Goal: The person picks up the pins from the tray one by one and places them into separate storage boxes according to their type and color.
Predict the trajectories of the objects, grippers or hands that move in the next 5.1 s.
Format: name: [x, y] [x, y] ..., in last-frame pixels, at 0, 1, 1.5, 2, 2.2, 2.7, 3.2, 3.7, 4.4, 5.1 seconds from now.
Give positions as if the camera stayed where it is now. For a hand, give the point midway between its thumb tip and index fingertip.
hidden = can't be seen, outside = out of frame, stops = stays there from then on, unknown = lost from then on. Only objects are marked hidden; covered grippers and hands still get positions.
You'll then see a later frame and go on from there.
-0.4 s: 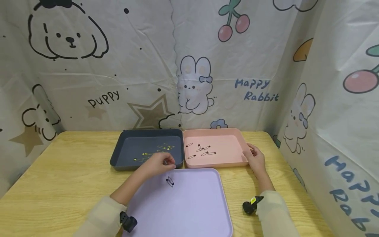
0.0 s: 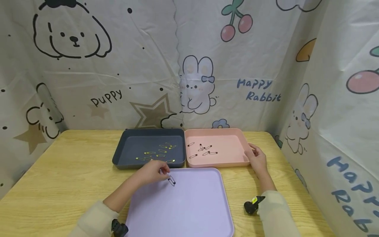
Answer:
black safety pin: [171, 182] [172, 183] [173, 182] [176, 179] [176, 176] [179, 164] [192, 156] [207, 149] [222, 148] [225, 153]
left hand: [169, 173] [169, 179] [169, 180] [170, 177] [170, 174] [174, 167] [187, 157] [201, 150] [215, 149] [220, 154]

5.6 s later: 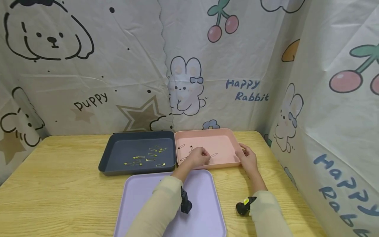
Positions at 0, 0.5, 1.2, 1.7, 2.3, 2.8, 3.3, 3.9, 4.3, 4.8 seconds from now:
left hand: [209, 157] [207, 157] [205, 157] [203, 154] [192, 156] [178, 166] [163, 176] [161, 180] stops

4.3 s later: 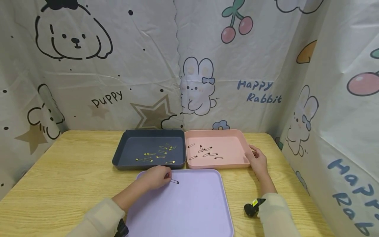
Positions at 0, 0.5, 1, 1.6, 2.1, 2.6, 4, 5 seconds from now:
black safety pin: [175, 181] [176, 181] [178, 178] [186, 161] [202, 144] [218, 140] [222, 149] [220, 147]
left hand: [170, 177] [170, 178] [172, 178] [180, 162] [196, 148] [212, 145] [217, 151] [215, 149]

